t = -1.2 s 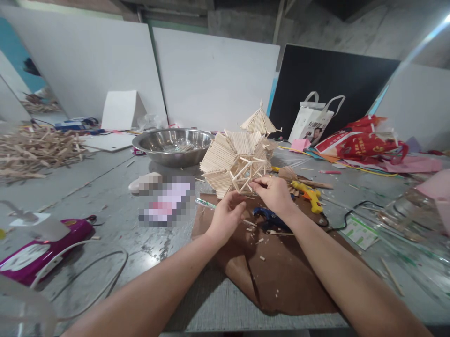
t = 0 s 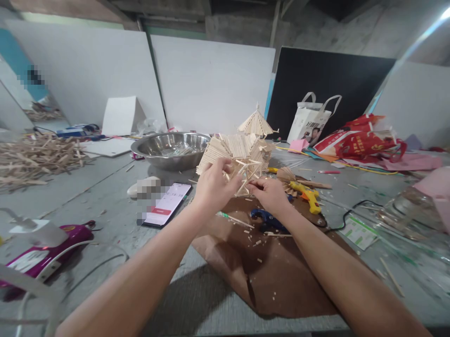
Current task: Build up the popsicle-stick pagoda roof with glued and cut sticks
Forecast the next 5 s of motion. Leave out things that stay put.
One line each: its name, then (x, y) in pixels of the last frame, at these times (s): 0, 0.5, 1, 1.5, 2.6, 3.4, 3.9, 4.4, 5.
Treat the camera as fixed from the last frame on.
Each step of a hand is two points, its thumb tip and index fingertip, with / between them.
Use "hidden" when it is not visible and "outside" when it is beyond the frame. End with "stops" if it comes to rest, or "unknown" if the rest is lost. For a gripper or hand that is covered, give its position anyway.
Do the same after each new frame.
left hand: (239, 177)/(234, 168) (249, 179)/(240, 186) (248, 181)/(245, 186) (248, 181)/(245, 184) (244, 185)/(243, 187) (247, 186)/(244, 187) stops

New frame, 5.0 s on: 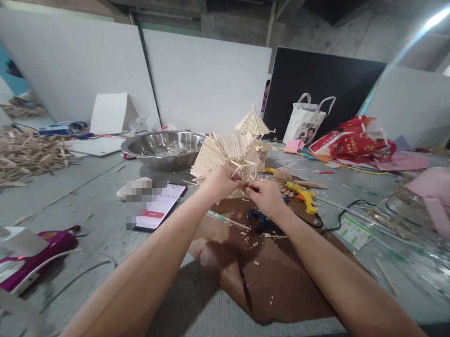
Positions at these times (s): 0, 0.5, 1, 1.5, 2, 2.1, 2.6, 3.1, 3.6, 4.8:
left hand: (245, 184)/(241, 186) (242, 187)/(242, 189) (246, 181)/(235, 189) (246, 182)/(240, 188) (246, 180)/(239, 186) (245, 177)/(238, 184) (231, 162)/(230, 165) (199, 182)/(198, 182) (196, 177)/(206, 181) unknown
right hand: (245, 188)/(243, 194) (245, 188)/(242, 192) (245, 188)/(243, 193) (246, 188)/(244, 193) (248, 184)/(245, 187) (250, 182)/(248, 184) (269, 173)/(262, 166) (262, 176)/(256, 165) (260, 180)/(255, 166) (273, 218)/(270, 218)

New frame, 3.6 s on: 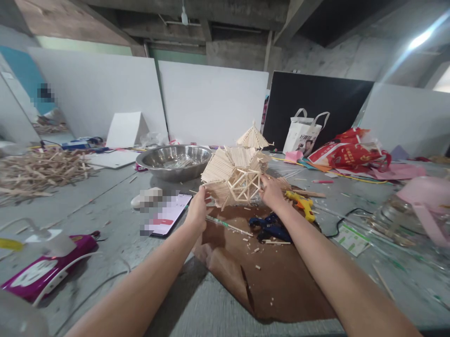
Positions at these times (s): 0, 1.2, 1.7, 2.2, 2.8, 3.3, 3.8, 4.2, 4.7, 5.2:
thin wooden stick: (277, 242) (277, 242) (280, 249) (286, 257) (284, 255) (280, 253) (269, 192) (254, 199) (257, 202) (259, 200)
right hand: (261, 189)/(257, 176) (274, 224)/(271, 225) (274, 237)/(274, 242) (273, 241)/(270, 243) (269, 238)/(270, 240) (287, 252)/(286, 256) (269, 199)/(267, 195) (253, 204)/(252, 201) (256, 200)/(258, 206) (259, 195)/(261, 204)

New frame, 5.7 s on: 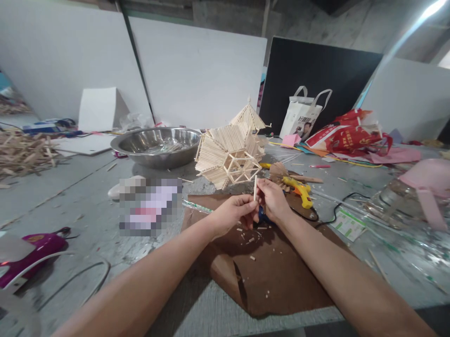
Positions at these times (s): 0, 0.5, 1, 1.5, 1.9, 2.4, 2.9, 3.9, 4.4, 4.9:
blue-handled cutter: (263, 214) (263, 214) (263, 214) (263, 214) (263, 214) (263, 214) (263, 214) (267, 215) (268, 209) (281, 181)
thin wooden stick: (255, 189) (248, 187) (251, 190) (252, 192) (253, 192) (253, 191) (253, 193) (233, 197) (227, 189) (228, 190)
left hand: (259, 203)/(257, 213) (254, 198)/(253, 207) (255, 207)/(254, 214) (254, 210)/(251, 219) (254, 211)/(250, 219) (254, 212)/(254, 218) (253, 211)/(255, 215) (232, 199)/(231, 209) (229, 195)/(229, 200) (230, 193)/(234, 198)
right hand: (258, 178)/(259, 189) (247, 192)/(247, 196) (252, 185)/(249, 188) (252, 185)/(250, 189) (251, 183)/(249, 186) (251, 183)/(248, 183) (253, 185)/(248, 187) (274, 222)/(279, 214) (283, 218)/(279, 214) (285, 199)/(285, 196)

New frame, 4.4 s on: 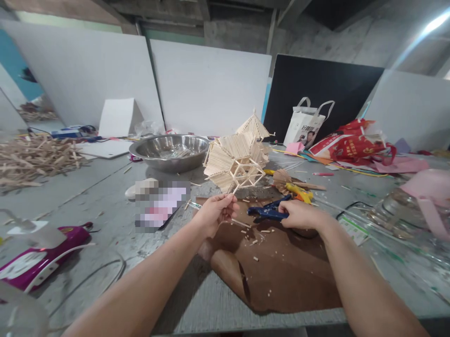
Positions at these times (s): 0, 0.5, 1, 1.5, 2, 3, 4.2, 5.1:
blue-handled cutter: (271, 212) (282, 185) (272, 187) (270, 191) (258, 196) (251, 205) stops
thin wooden stick: (233, 192) (234, 193) (240, 196) (235, 190) (237, 188) (243, 196) stops
left hand: (235, 197)/(235, 202) (235, 196)/(239, 201) (241, 199)/(242, 209) (235, 194)/(237, 203) (234, 193)/(237, 202) (241, 201)/(241, 210) (242, 203)/(242, 210) (242, 203)/(238, 217)
right hand: (285, 222)/(282, 218) (287, 202)/(287, 200) (267, 204)/(257, 193) (265, 207)/(263, 194) (263, 212)/(258, 195) (261, 220)/(253, 203) (260, 220)/(254, 207) (259, 220)/(255, 208)

